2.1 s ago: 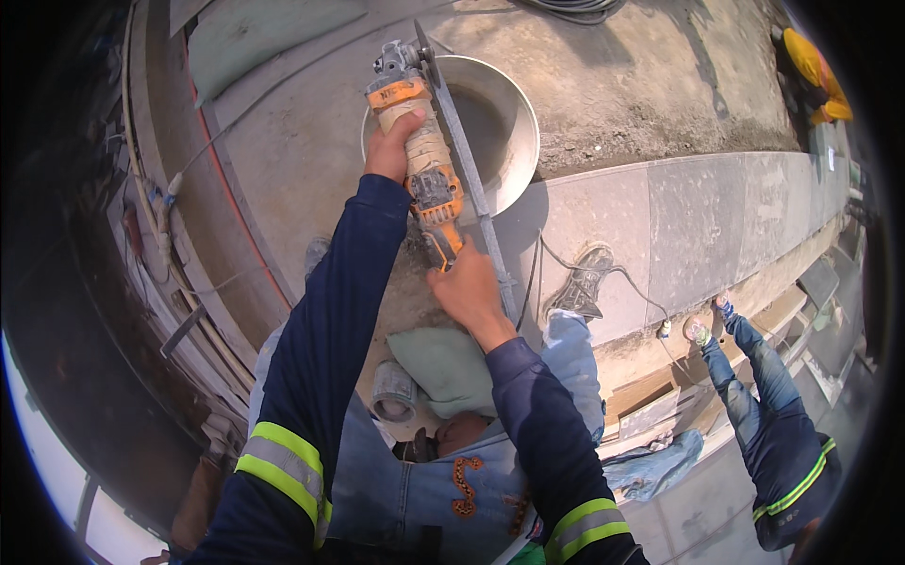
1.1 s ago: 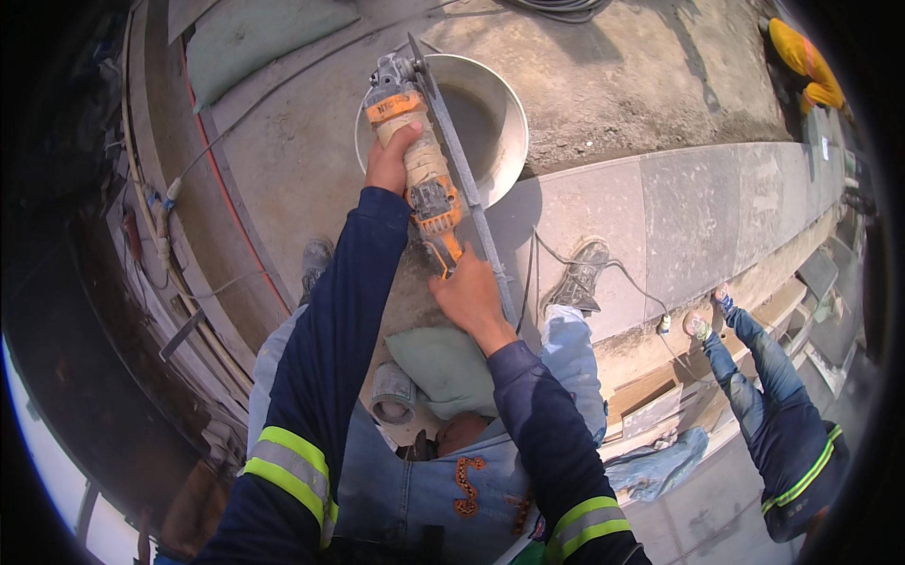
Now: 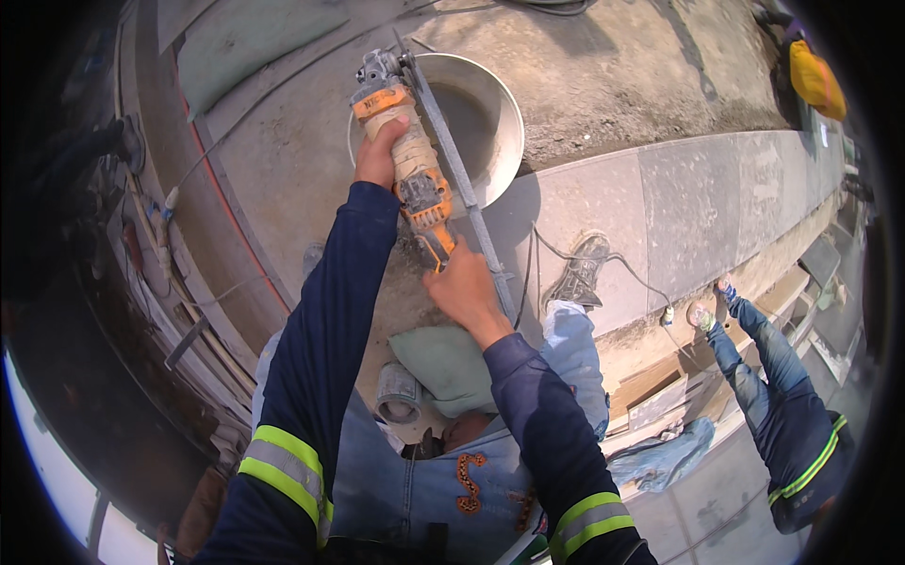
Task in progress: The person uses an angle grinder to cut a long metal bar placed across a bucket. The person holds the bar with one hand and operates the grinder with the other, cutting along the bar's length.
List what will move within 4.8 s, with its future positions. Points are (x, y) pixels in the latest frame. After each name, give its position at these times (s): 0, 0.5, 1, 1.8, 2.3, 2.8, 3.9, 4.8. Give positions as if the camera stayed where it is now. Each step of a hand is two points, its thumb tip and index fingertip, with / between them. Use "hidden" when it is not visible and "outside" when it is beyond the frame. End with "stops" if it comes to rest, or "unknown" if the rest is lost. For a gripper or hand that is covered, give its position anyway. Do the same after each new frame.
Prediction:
orange angle grinder: (412, 151) (411, 144) (413, 146) (412, 147) (413, 147) (403, 149) (326, 123) (357, 180)
left hand: (396, 119)/(408, 123) (394, 113)/(406, 116) (397, 116)/(406, 117) (395, 116)/(404, 119) (398, 116)/(404, 117) (386, 112)/(395, 115) (288, 59)/(305, 47) (342, 151)/(354, 142)
right hand: (431, 273)/(455, 244) (430, 268)/(453, 240) (432, 270)/(454, 244) (429, 273)/(454, 240) (430, 274)/(455, 245) (425, 274)/(452, 240) (360, 256)/(371, 231) (403, 312)/(432, 263)

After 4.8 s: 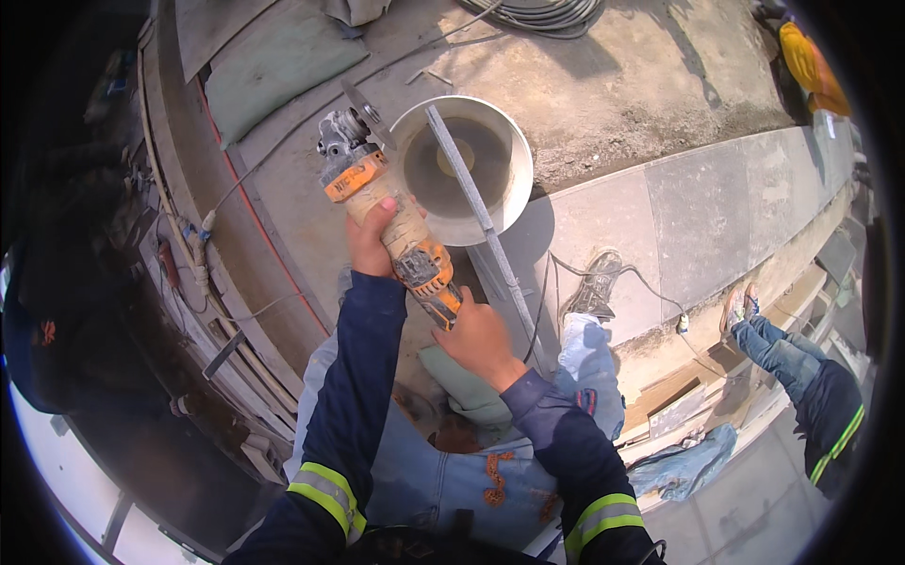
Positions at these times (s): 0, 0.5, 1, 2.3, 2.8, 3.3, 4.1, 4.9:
orange angle grinder: (394, 222) (340, 222) (431, 195) (440, 194) (435, 188) (436, 187) (440, 194) (434, 185)
left hand: (381, 201)/(389, 189) (308, 176)/(331, 167) (405, 165)/(424, 166) (415, 170)/(432, 170) (411, 161)/(430, 164) (411, 161)/(429, 162) (414, 166)/(431, 167) (411, 158)/(429, 159)
right hand: (437, 330)/(460, 288) (405, 322)/(412, 298) (465, 307)/(481, 281) (468, 308)/(485, 284) (463, 299)/(483, 267) (461, 295)/(482, 262) (464, 302)/(483, 277) (461, 293)/(481, 262)

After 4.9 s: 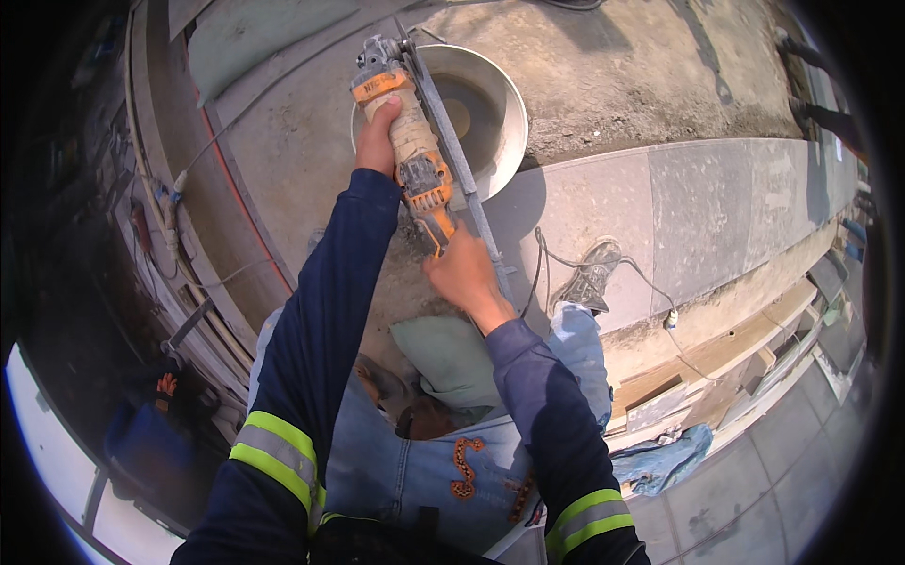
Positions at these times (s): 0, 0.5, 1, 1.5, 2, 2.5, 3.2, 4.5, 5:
orange angle grinder: (410, 133) (407, 126) (411, 139) (417, 145) (420, 150) (415, 143) (408, 128) (422, 155) (422, 163)
left hand: (386, 100)/(408, 106) (382, 95)/(403, 101) (387, 106)/(408, 111) (392, 113)/(412, 117) (396, 119)/(416, 124) (390, 110)/(411, 115) (386, 96)/(407, 103) (403, 127)/(414, 123) (397, 131)/(414, 132)
right hand: (431, 258)/(456, 225) (428, 252)/(455, 220) (431, 265)/(456, 233) (435, 270)/(460, 237) (440, 276)/(461, 252) (436, 267)/(462, 229) (430, 254)/(454, 221) (440, 281)/(460, 252) (442, 286)/(467, 249)

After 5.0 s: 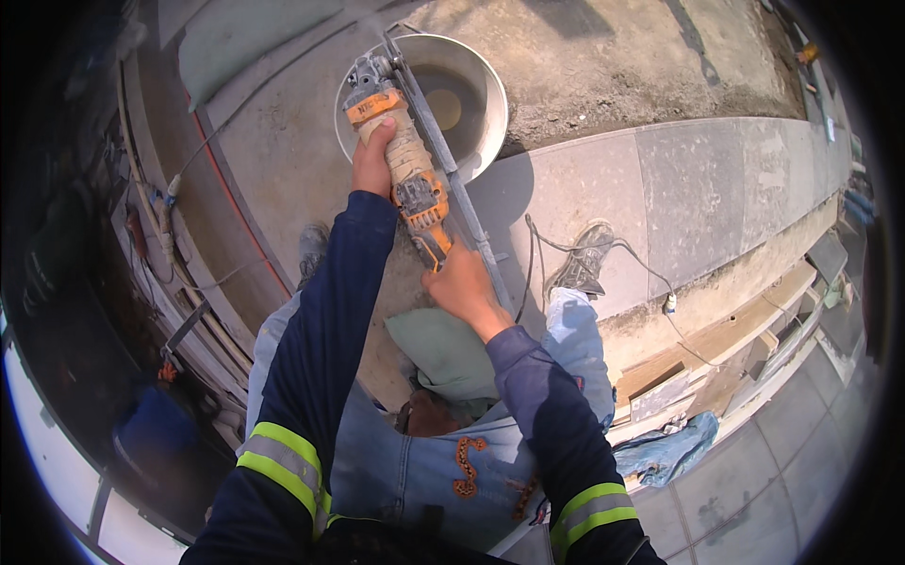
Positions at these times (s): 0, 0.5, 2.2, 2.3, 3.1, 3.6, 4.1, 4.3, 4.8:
orange angle grinder: (406, 153) (403, 137) (414, 165) (414, 164) (405, 144) (399, 133) (403, 134) (405, 142) (410, 152)
left hand: (380, 122)/(398, 123) (377, 110)/(396, 112) (389, 136)/(402, 136) (388, 136)/(401, 137) (381, 115)/(396, 115) (378, 105)/(391, 105) (385, 107)/(397, 105) (387, 114)/(399, 112) (385, 125)/(399, 125)
right hand: (431, 274)/(455, 236) (427, 260)/(451, 223) (434, 284)/(456, 250) (434, 285)/(456, 251) (427, 266)/(447, 240) (422, 254)/(441, 229) (424, 256)/(446, 228) (426, 266)/(447, 237) (432, 276)/(449, 246)

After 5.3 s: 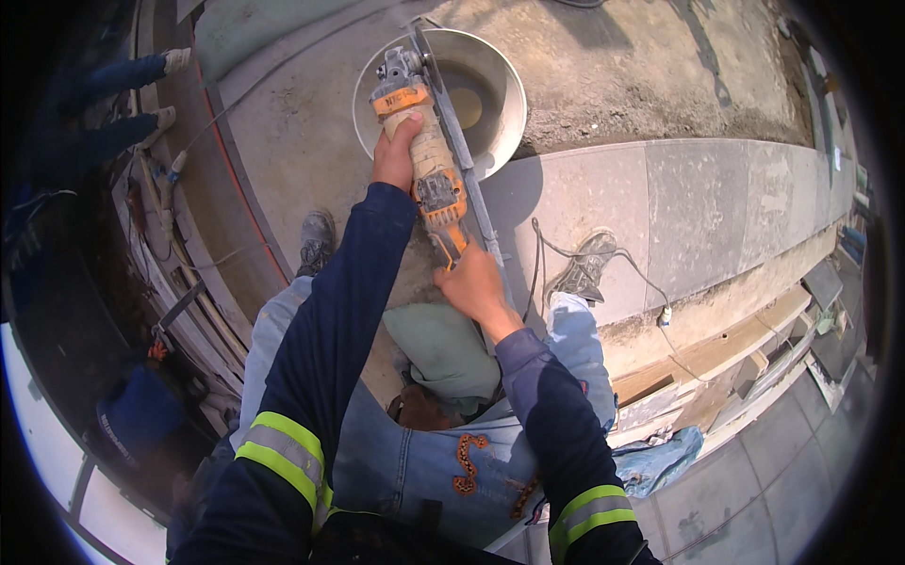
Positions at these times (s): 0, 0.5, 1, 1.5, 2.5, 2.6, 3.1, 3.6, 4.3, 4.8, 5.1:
orange angle grinder: (427, 147) (418, 133) (419, 130) (425, 142) (432, 161) (431, 162) (433, 166) (429, 156) (424, 141) (420, 131) (420, 128)
left hand: (413, 119)/(420, 116) (404, 106)/(414, 106) (405, 102)/(414, 102) (411, 115)/(417, 112) (421, 133)/(424, 128) (420, 135)/(423, 129) (420, 139)/(424, 135) (411, 128)/(419, 128) (410, 115)/(417, 114) (408, 105)/(416, 105) (408, 102)/(417, 103)
right hand: (440, 272)/(461, 247) (435, 258)/(457, 235) (433, 256)/(456, 232) (438, 268)/(460, 241) (445, 282)/(466, 256) (446, 283)/(465, 257) (444, 288)/(465, 261) (441, 278)/(462, 254) (436, 266)/(458, 242) (433, 256)/(456, 234) (433, 253)/(456, 231)

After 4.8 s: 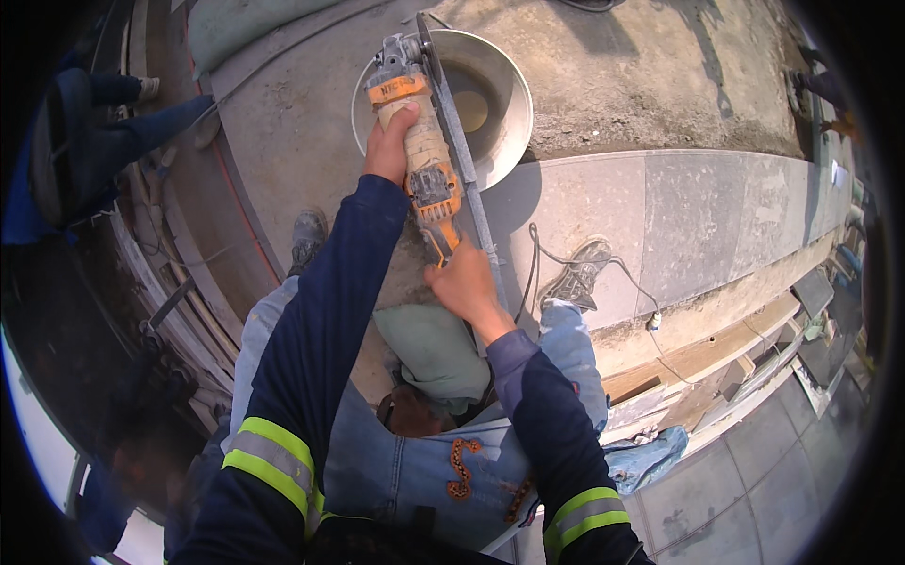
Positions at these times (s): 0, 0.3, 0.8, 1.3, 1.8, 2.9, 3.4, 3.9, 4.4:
orange angle grinder: (421, 137) (422, 134) (419, 130) (420, 131) (427, 148) (435, 174) (440, 185) (436, 177) (433, 163)
left hand: (411, 109)/(418, 108) (410, 106)/(419, 106) (409, 102)/(417, 102) (407, 101)/(416, 100) (416, 120)/(420, 115) (427, 148)/(429, 139) (432, 159)/(432, 148) (427, 149)/(429, 141) (422, 136)/(425, 130)
right hand: (431, 266)/(454, 244) (431, 264)/(454, 241) (430, 260)/(453, 237) (429, 259)/(454, 234) (435, 277)/(457, 246) (444, 296)/(464, 268) (446, 304)/(465, 277) (445, 297)/(465, 271) (441, 287)/(462, 263)

